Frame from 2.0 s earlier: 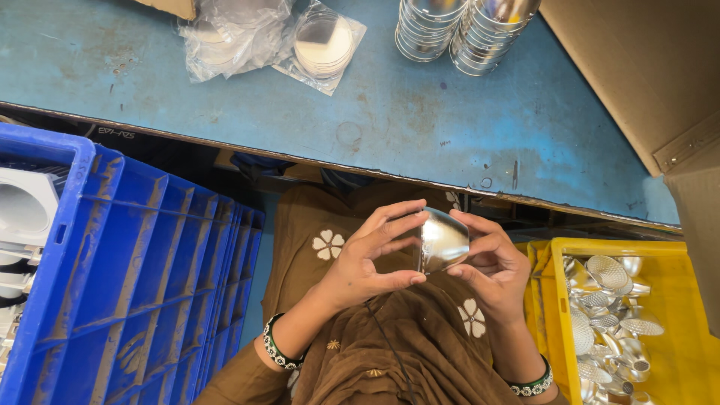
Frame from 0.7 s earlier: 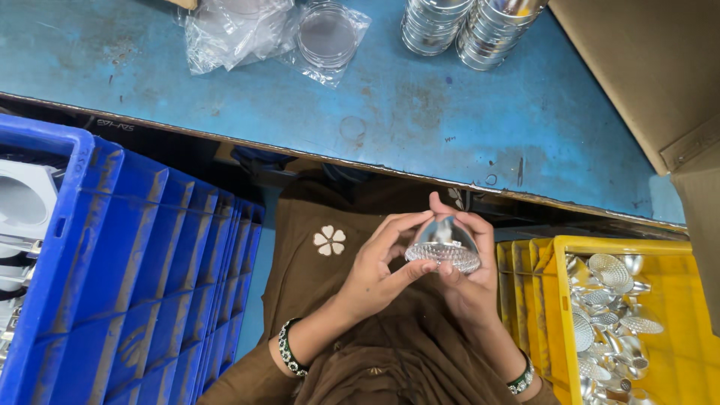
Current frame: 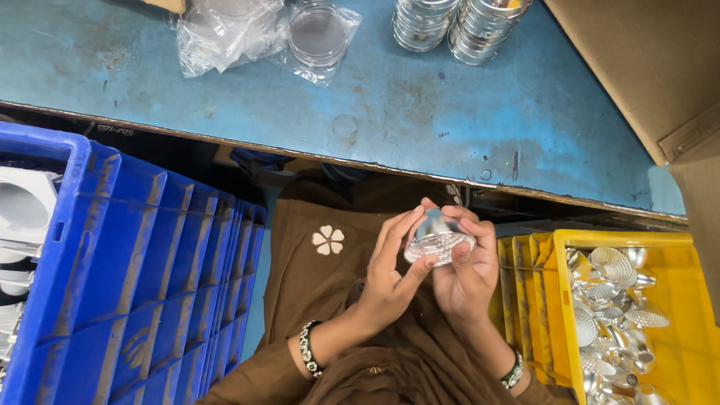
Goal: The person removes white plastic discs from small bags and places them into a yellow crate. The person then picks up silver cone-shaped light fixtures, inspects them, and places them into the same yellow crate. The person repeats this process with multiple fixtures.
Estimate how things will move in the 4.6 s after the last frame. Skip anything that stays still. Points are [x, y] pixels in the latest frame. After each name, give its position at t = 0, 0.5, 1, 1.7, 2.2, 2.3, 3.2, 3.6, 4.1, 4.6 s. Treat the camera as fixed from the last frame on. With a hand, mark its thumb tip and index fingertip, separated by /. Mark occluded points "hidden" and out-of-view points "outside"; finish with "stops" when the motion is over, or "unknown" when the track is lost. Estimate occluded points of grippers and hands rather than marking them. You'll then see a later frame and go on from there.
silver cone reflector: [439, 239] [432, 243] [435, 247] [642, 308] [635, 308] [633, 309] [619, 310] stops
silver cone reflector: hidden hidden hidden hidden outside outside outside outside outside [454, 191]
clear plastic disc: [439, 249] [431, 257] [431, 257] [639, 308] hidden hidden hidden hidden hidden hidden
clear plastic disc: [317, 33] [317, 33] [317, 33] [317, 33] [317, 33] [317, 33] [288, 27] [268, 4] [324, 88] [395, 202]
left hand: [434, 257]/[421, 211] [429, 261]/[437, 229] [425, 253]/[430, 227] [449, 261]/[456, 228] [342, 168]/[342, 143] [318, 126]/[311, 92] [305, 59]/outside [297, 44]/outside [289, 73]/[319, 45] [397, 222]/[403, 162]
right hand: [460, 249]/[460, 229] [441, 259]/[450, 236] [438, 248]/[447, 227] [643, 306]/[645, 306] [637, 298]/[657, 298] [626, 287]/[630, 286] [487, 188]/[481, 189] outside outside [471, 208]/[475, 203]

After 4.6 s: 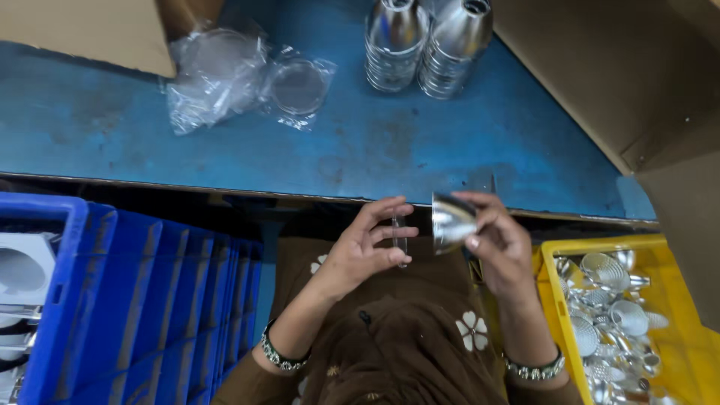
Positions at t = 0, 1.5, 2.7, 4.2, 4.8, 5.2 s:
silver cone reflector: [452, 220] [425, 257] [429, 258] [445, 280] [424, 284] [417, 273]
clear plastic disc: [399, 236] [410, 258] [385, 251] [443, 286] [423, 287] [415, 274]
left hand: [403, 255]/[402, 198] [420, 296]/[418, 237] [395, 273]/[371, 209] [433, 291]/[437, 259] [412, 278]/[419, 248] [417, 290]/[416, 250]
right hand: [470, 236]/[473, 231] [439, 283]/[449, 234] [445, 281]/[441, 228] [457, 284]/[450, 253] [471, 263]/[420, 243] [451, 266]/[420, 248]

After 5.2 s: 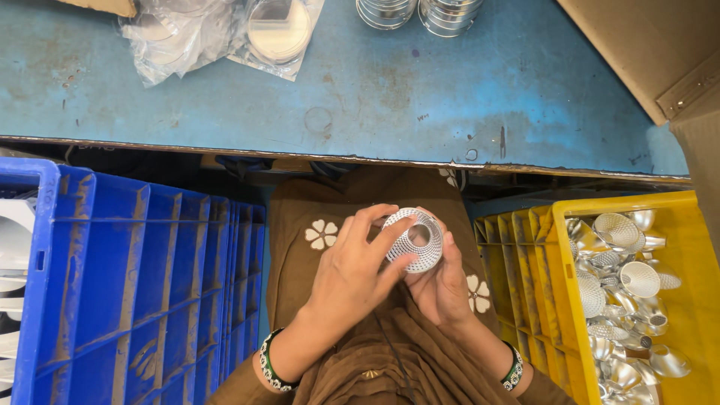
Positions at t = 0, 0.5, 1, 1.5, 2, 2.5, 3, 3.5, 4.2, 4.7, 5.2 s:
silver cone reflector: [413, 240] [412, 241] [412, 242] [412, 244] [410, 247] [409, 248] [418, 256] [411, 254] [414, 253] [408, 251] [410, 263]
clear plastic disc: [412, 241] [411, 242] [410, 244] [409, 245] [407, 248] [406, 252] [418, 264] [413, 265] stops
left hand: [410, 261]/[408, 218] [419, 280]/[413, 219] [414, 282]/[418, 222] [415, 284]/[419, 224] [413, 286]/[416, 226] [410, 284]/[418, 234] [420, 283]/[406, 225] [407, 268]/[402, 228] [408, 270]/[406, 237] [415, 269]/[391, 228] [410, 267]/[410, 238]
right hand: [451, 233]/[418, 212] [452, 244]/[426, 210] [450, 247]/[430, 212] [446, 251]/[429, 214] [443, 255]/[429, 216] [429, 268]/[424, 215] [438, 270]/[426, 224] [410, 265]/[413, 244] [420, 267]/[430, 242] [430, 263]/[433, 244] [432, 274]/[436, 245]

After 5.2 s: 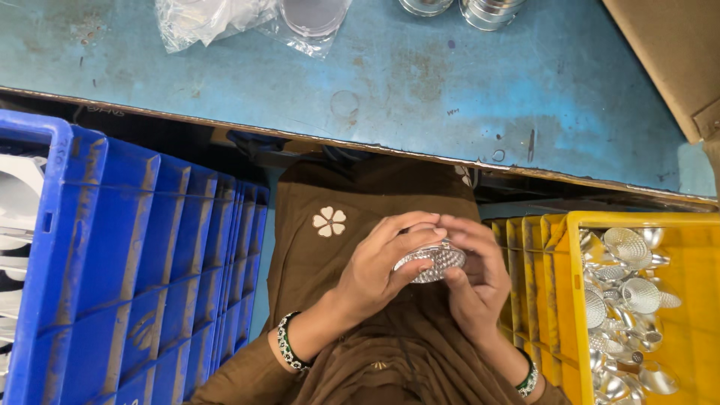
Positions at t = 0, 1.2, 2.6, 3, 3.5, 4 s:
silver cone reflector: [429, 258] [611, 290] hidden hidden hidden hidden
silver cone reflector: hidden hidden outside outside [512, 95] [450, 218]
clear plastic disc: hidden outside outside [324, 112] [391, 168] [424, 218]
left hand: [428, 262]/[432, 232] [407, 218]/[413, 193] outside [303, 109]/[329, 57] [392, 204]/[393, 126] [423, 263]/[425, 192]
right hand: [449, 270]/[456, 241] [592, 285]/[609, 272] outside outside [531, 121]/[548, 115] [457, 248]/[465, 245]

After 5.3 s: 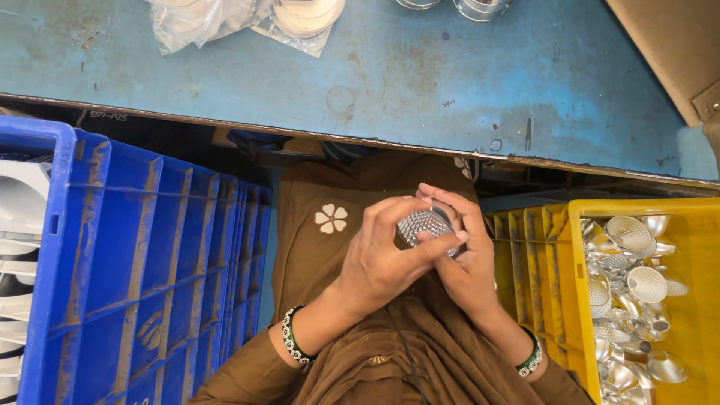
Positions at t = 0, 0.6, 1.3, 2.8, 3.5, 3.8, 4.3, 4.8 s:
silver cone reflector: [426, 230] [433, 238] [422, 227] [625, 242] hidden hidden hidden hidden
silver cone reflector: outside outside outside outside outside outside outside [496, 160]
clear plastic disc: [423, 231] [431, 256] [423, 242] hidden hidden hidden hidden hidden
clear plastic disc: [307, 9] [307, 9] [307, 9] [307, 9] [307, 9] outside outside [390, 194]
left hand: [438, 248]/[460, 232] [424, 260]/[423, 211] [419, 252]/[411, 211] [427, 247]/[432, 216] [329, 19]/outside [323, 20]/outside [332, 26]/outside [395, 229]/[399, 151]
right hand: [419, 239]/[439, 192] [427, 264]/[440, 235] [454, 244]/[457, 221] [612, 237]/[623, 232] [591, 213]/[595, 205] [566, 137]/[567, 123] outside [542, 177]/[534, 157]

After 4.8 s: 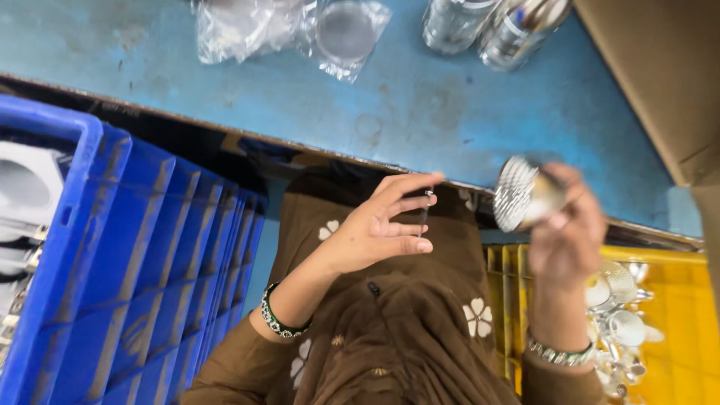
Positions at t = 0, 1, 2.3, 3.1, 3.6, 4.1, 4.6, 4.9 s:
silver cone reflector: [528, 195] [494, 267] [475, 275] [447, 268] [457, 264] [455, 273] [450, 263] [453, 267]
clear plastic disc: [425, 216] [445, 275] [459, 272] [446, 271] [461, 277] [455, 278] [449, 263] [447, 267]
left hand: [423, 249]/[431, 177] [439, 304]/[456, 240] [454, 322]/[464, 245] [446, 299]/[472, 270] [451, 293]/[448, 241] [441, 280]/[449, 241] [446, 302]/[459, 242] [447, 306]/[458, 247]
right hand: [561, 213]/[554, 194] [531, 271]/[505, 270] [481, 301]/[487, 291] [464, 305]/[489, 251] [459, 284]/[481, 259] [457, 296]/[466, 244] [446, 297]/[461, 236] [447, 312]/[464, 240]

